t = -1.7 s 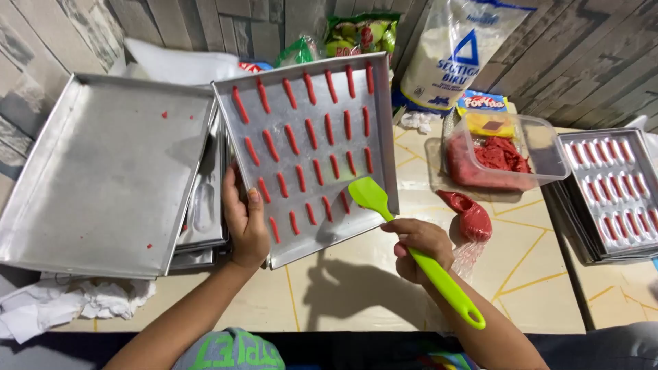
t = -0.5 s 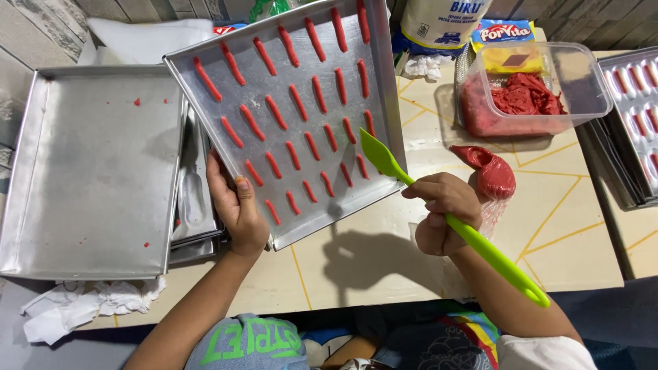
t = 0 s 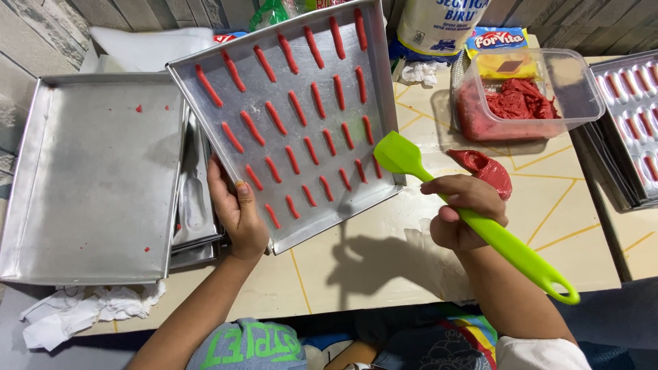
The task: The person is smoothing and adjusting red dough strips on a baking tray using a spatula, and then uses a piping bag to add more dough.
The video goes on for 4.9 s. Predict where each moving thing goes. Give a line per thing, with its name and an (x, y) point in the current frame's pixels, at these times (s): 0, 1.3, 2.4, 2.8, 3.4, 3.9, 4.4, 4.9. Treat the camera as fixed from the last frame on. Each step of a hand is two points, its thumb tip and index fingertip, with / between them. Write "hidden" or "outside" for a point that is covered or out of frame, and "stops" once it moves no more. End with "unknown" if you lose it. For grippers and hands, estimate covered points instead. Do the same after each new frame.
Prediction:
lime green spatula: (465, 211) (457, 192) (406, 238) (407, 238) (386, 250) (379, 259) (358, 270) (382, 271)
left hand: (244, 176)/(217, 145) (243, 179)/(217, 145) (240, 185)/(213, 156) (240, 182)/(212, 150) (240, 184)/(212, 154) stops
right hand: (446, 218)/(452, 203) (437, 210)/(449, 188) (383, 248)/(395, 229) (390, 252)/(397, 230) (366, 264)/(376, 244) (361, 275)/(368, 254) (342, 290)/(345, 273) (362, 298)/(365, 271)

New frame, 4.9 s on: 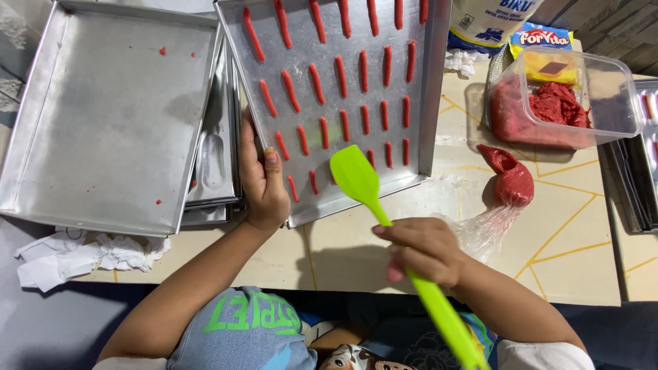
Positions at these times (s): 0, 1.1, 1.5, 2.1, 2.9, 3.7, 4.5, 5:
lime green spatula: (407, 257) (400, 265) (402, 267) (383, 272) (388, 271) (423, 264) (417, 250) (451, 253)
right hand: (383, 281)/(389, 255) (387, 267)/(383, 259) (382, 275)/(384, 258) (362, 293)/(372, 264) (363, 287)/(370, 263) (404, 271)/(398, 252) (407, 261)/(395, 243) (431, 269)/(429, 236)

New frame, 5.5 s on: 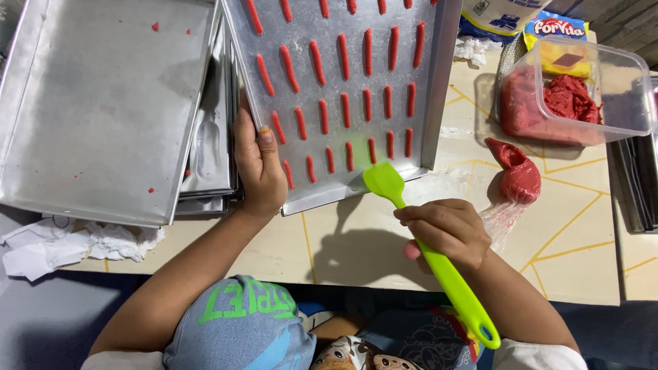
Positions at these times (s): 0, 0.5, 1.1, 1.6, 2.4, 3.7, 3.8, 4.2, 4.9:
metal baking tray with red dough strips: (341, 80) (341, 79) (341, 81) (341, 80) (342, 79) (342, 101) (354, 99) (367, 96) (378, 99)
lime green spatula: (428, 250) (449, 245) (448, 239) (461, 242) (505, 206) (564, 194) (564, 190) outside (491, 201)
left hand: (263, 127)/(240, 89) (260, 129)/(238, 88) (262, 127)/(240, 87) (260, 129)/(240, 88) (264, 125)/(244, 86) (261, 135)/(243, 90) (268, 135)/(251, 92) (279, 109)/(267, 72) (283, 124)/(269, 87)
right hand: (405, 259)/(405, 230) (428, 253)/(418, 229) (438, 243)/(419, 229) (455, 253)/(436, 231) (509, 227)/(498, 201) (592, 212)/(583, 205) (597, 208)/(589, 204) outside (467, 197)/(467, 180)

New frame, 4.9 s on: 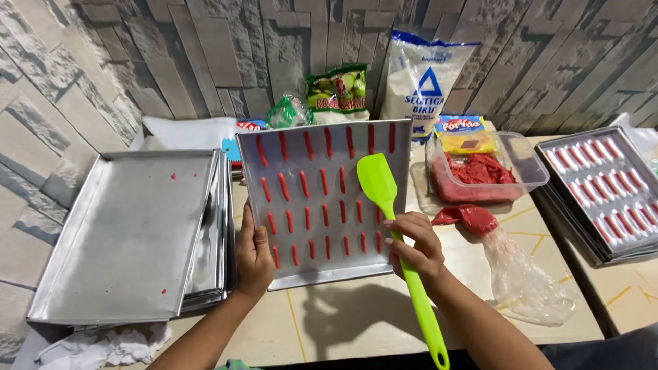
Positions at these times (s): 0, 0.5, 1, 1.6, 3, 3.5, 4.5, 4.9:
lime green spatula: (402, 257) (401, 256) (402, 254) (419, 248) (388, 258) (366, 258) (340, 262) (384, 272)
right hand: (386, 257)/(382, 245) (385, 259)/(381, 244) (386, 253)/(383, 242) (405, 250)/(401, 234) (373, 264)/(370, 249) (350, 271)/(348, 254) (322, 277)/(320, 262) (371, 291)/(369, 270)

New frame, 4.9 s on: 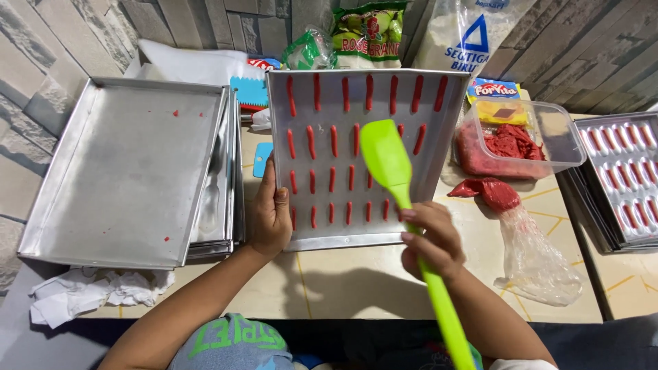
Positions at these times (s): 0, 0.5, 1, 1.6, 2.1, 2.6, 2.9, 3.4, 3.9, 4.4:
metal baking tray with red dough strips: (359, 159) (340, 154) (341, 153) (344, 152) (344, 152) (344, 152) (344, 152) (340, 155) stops
lime green spatula: (416, 242) (391, 256) (395, 243) (400, 232) (418, 229) (442, 230) (490, 203) (557, 85) (537, 76) (510, 90)
left hand: (281, 191)/(270, 161) (276, 187)/(264, 160) (274, 187)/(262, 160) (274, 187)/(263, 160) (273, 185)/(262, 155) (273, 186)/(263, 157) (277, 183)/(265, 153) stops
right hand: (400, 260)/(400, 238) (365, 239)/(369, 234) (371, 225)/(373, 223) (376, 216)/(376, 214) (396, 211)/(394, 206) (413, 221)/(414, 209) (475, 203)/(471, 181) (483, 82)/(485, 71) (482, 84)/(470, 85) (462, 96)/(451, 92)

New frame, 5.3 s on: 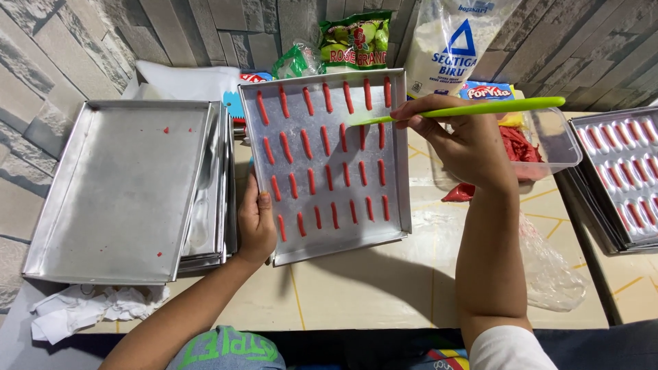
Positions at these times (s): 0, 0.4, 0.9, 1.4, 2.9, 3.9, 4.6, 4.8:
lime green spatula: (452, 111) (442, 119) (444, 116) (432, 124) (395, 151) (365, 162) (362, 167) (359, 168)
right hand: (409, 118)/(398, 117) (400, 122)/(389, 120) (396, 118)/(385, 119) (383, 119)/(374, 123) (352, 146)/(344, 135) (338, 152)/(328, 145) (337, 152)/(325, 142) (331, 153)/(322, 144)

